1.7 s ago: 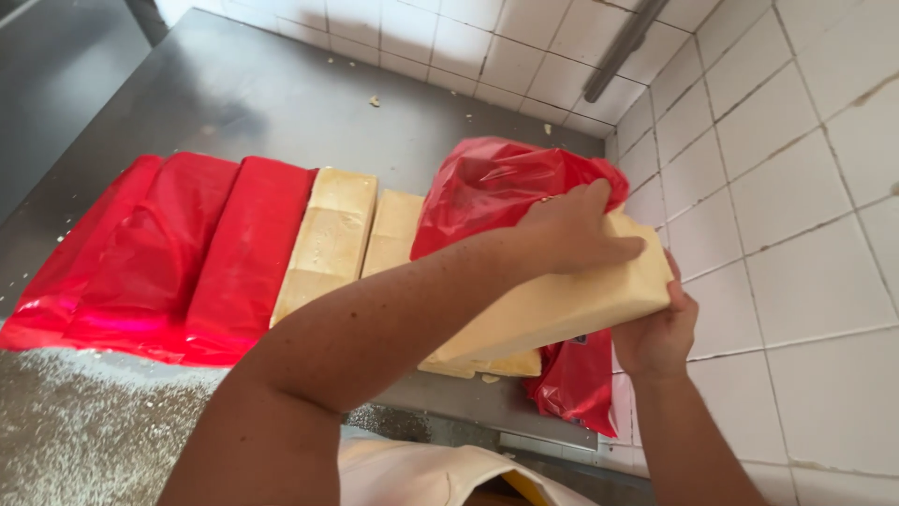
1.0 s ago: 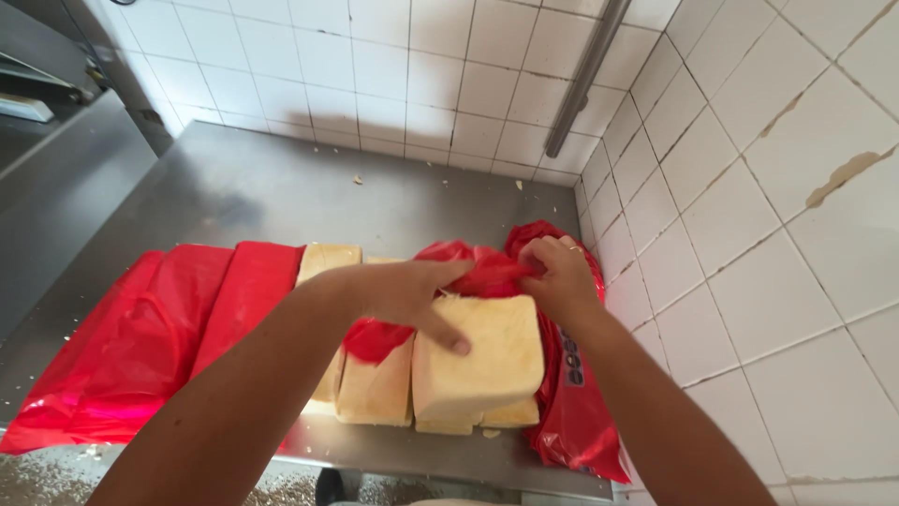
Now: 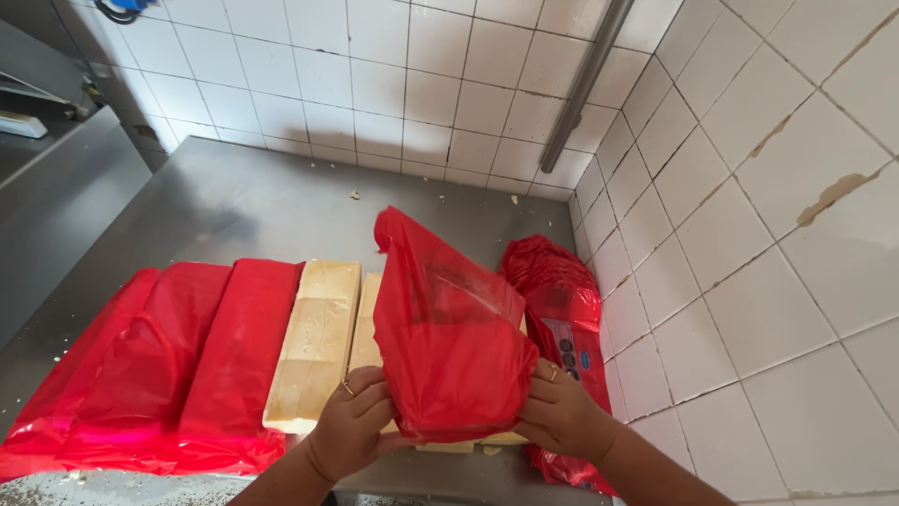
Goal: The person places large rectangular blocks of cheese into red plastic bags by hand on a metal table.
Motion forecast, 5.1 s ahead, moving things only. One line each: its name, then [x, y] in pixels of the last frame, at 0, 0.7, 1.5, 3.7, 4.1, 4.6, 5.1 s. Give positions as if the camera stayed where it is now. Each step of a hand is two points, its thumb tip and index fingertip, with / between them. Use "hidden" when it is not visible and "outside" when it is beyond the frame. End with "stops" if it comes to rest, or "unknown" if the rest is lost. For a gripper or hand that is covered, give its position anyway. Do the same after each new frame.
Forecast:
pale yellow cheese block: [452, 387] [445, 388] [376, 351] hidden hidden hidden hidden
red plastic bag: [447, 337] [446, 362] [371, 325] hidden hidden hidden hidden
red plastic bag: hidden hidden hidden [580, 375] [507, 422] [517, 428] [521, 432]
left hand: [422, 438]/[394, 413] [457, 450]/[443, 371] [347, 409]/[351, 344] [337, 441]/[328, 404] [456, 473]/[449, 392] [446, 485]/[450, 467] [468, 490]/[446, 475]
right hand: [510, 420]/[508, 413] [468, 453]/[468, 367] [401, 395]/[424, 334] [610, 387]/[602, 389] [496, 384]/[503, 398] [476, 501]/[492, 414] [496, 482]/[513, 439]

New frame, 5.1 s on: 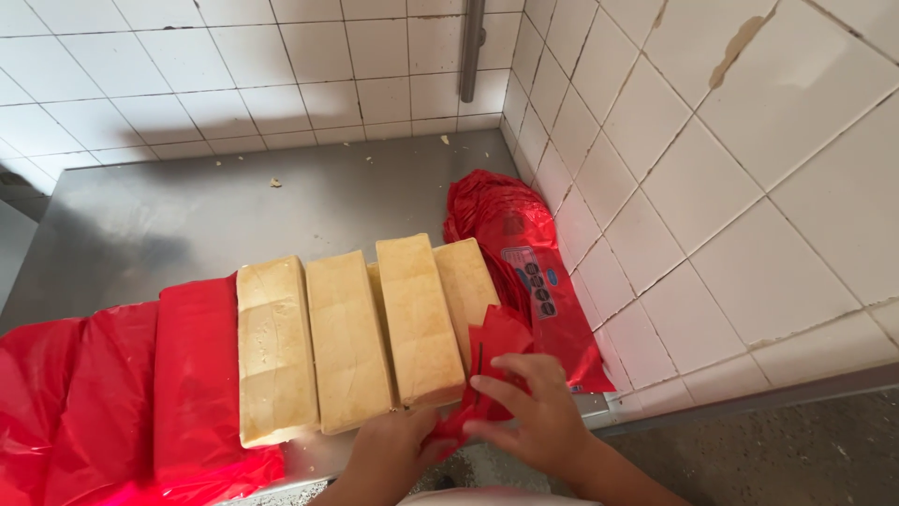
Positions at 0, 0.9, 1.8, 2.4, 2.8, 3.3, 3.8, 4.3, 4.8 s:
pale yellow cheese block: [419, 319] [419, 319] [406, 309] [409, 378] [394, 354] [331, 281] [292, 285] [283, 289] [298, 281]
red plastic bag: [485, 372] [440, 438] [203, 410] [294, 344] [273, 332] [183, 245] [152, 287] stops
left hand: [453, 439]/[428, 432] [375, 429]/[416, 419] [320, 391]/[303, 377] [399, 398]/[395, 347] [369, 323]/[385, 314] [301, 223]/[276, 206] [241, 208]/[221, 203] [240, 209]/[228, 206] [230, 214]/[229, 203]
right hand: [465, 430]/[471, 386] [500, 406]/[483, 401] [451, 319]/[448, 322] [476, 363]/[439, 390] [419, 397]/[434, 301] [369, 327]/[371, 255] [304, 297]/[284, 216] [306, 285]/[260, 230] [418, 403]/[427, 387]

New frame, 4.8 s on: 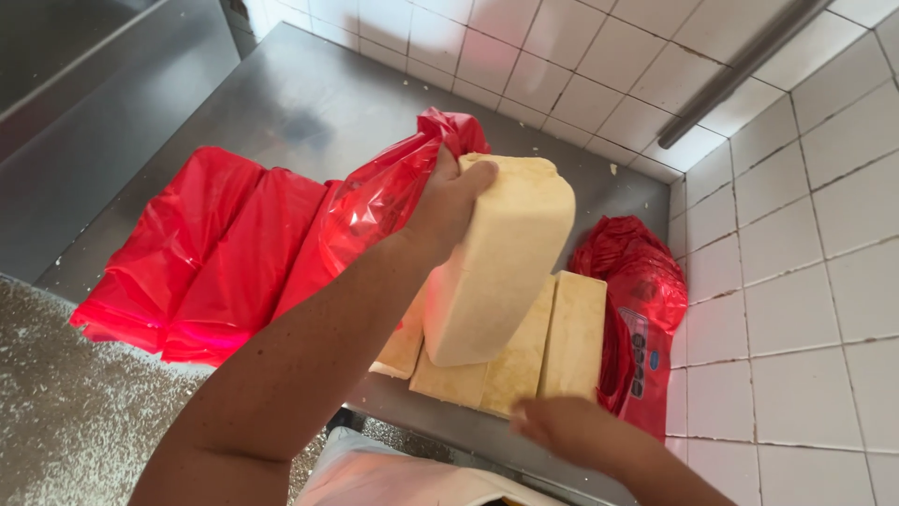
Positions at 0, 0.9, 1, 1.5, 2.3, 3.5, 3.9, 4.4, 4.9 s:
pale yellow cheese block: [494, 256] [500, 265] [505, 259] [494, 266] [497, 269] [386, 297] [397, 298] [410, 304] [487, 317]
red plastic bag: [382, 197] [398, 192] [398, 191] [386, 194] [388, 199] [354, 185] [374, 188] [383, 194] [408, 204]
left hand: [490, 169]/[480, 153] [488, 177]/[477, 163] [486, 176]/[472, 158] [481, 176]/[472, 161] [481, 180]/[474, 166] [306, 247]/[327, 234] [326, 245]/[345, 229] [349, 252]/[363, 234] [459, 269]/[464, 213]
right hand: [516, 419]/[521, 404] [492, 302]/[542, 237] [468, 341]/[490, 283] [530, 253]/[534, 201] [557, 278]/[542, 215] [501, 478]/[511, 491] [480, 420]/[490, 354] [468, 378]/[479, 343] [515, 471]/[515, 475]

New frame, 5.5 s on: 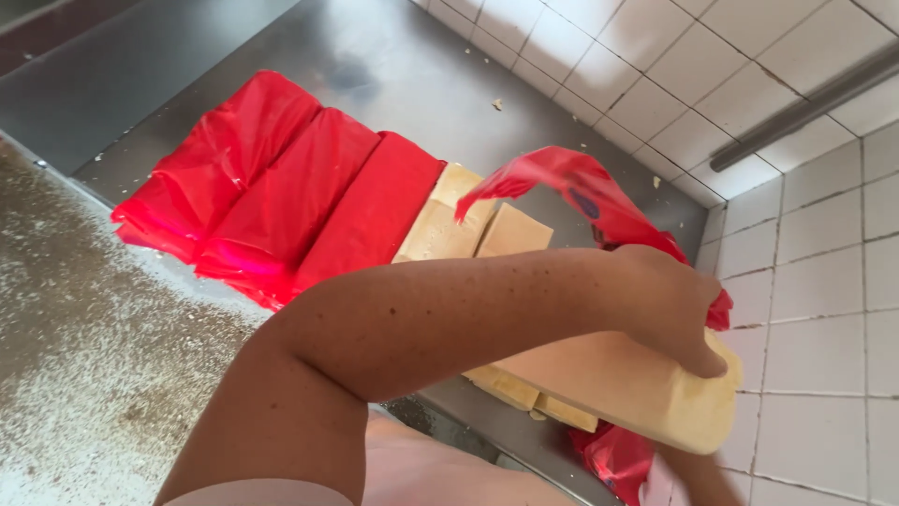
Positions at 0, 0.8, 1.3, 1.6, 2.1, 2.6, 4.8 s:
pale yellow cheese block: [618, 379] [587, 338] [518, 302] [513, 306] [512, 308] [399, 218] hidden
red plastic bag: [583, 194] [619, 255] [549, 256] [536, 282] [527, 281] [409, 189] hidden
left hand: [725, 393]/[697, 313] [566, 321]/[555, 260] [470, 355]/[463, 324] [486, 344]/[476, 228] [499, 349]/[500, 271] [374, 205]/[349, 169] [375, 308]/[369, 265]
right hand: [598, 451]/[590, 415] [625, 366]/[655, 277] [525, 378]/[526, 364] [542, 361]/[574, 292] [482, 352]/[500, 300] [406, 269]/[396, 252] [620, 418]/[629, 431]

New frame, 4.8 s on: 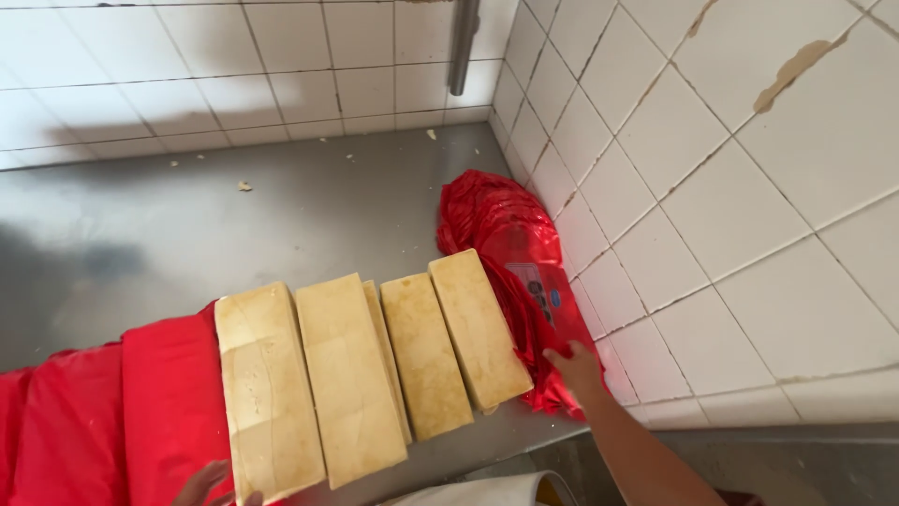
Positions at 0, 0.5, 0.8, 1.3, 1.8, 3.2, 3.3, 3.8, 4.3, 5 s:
pale yellow cheese block: [351, 377] [351, 377] [351, 377] [351, 377] [351, 377] [391, 430] [411, 464] [382, 342] [412, 329] [408, 332]
red plastic bag: [545, 316] [516, 339] [479, 388] [488, 409] [442, 464] [268, 480] [284, 429] [234, 355] [263, 339] [254, 345]
left hand: [260, 493]/[220, 462] [479, 472]/[445, 376] [444, 466]/[452, 448] [512, 496]/[466, 464] outside [405, 505]/[394, 450] [396, 483]/[374, 426] [336, 279]/[328, 272] [375, 259]/[353, 267] [360, 269]/[339, 274]
right hand: [545, 350]/[562, 348] [469, 358]/[481, 366] [515, 356]/[519, 355] [522, 428]/[517, 384] [493, 432]/[481, 441] [434, 412]/[392, 443] [471, 427]/[425, 457] [486, 419]/[477, 406] [415, 371]/[454, 299] [440, 366]/[445, 301]

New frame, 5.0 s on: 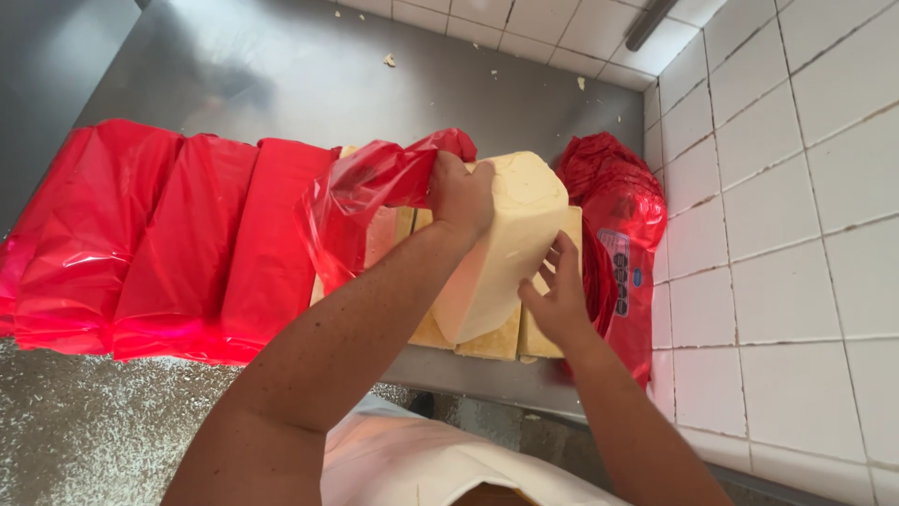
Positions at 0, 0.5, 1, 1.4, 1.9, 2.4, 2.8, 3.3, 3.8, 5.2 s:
pale yellow cheese block: [501, 246] [506, 246] [491, 240] [493, 235] [475, 232] [474, 230] [473, 231] [473, 231] [472, 231] [387, 312]
red plastic bag: [365, 194] [375, 189] [366, 194] [371, 193] [346, 200] [345, 196] [343, 196] [348, 195] [347, 193] [298, 247]
left hand: [493, 164]/[468, 162] [498, 166]/[473, 163] [487, 161]/[471, 148] [477, 160]/[459, 149] [449, 158]/[427, 158] [445, 157]/[425, 158] [444, 159]/[424, 157] [445, 159]/[426, 158] [444, 160]/[425, 159] [286, 278]/[331, 274]
right hand: [521, 288]/[554, 231] [530, 278]/[555, 232] [534, 318]/[519, 305] [491, 352]/[507, 313] [465, 323]/[511, 291] [466, 323]/[510, 290] [454, 329]/[512, 290] [468, 328]/[508, 291] [472, 324]/[508, 291] [528, 485]/[515, 435]

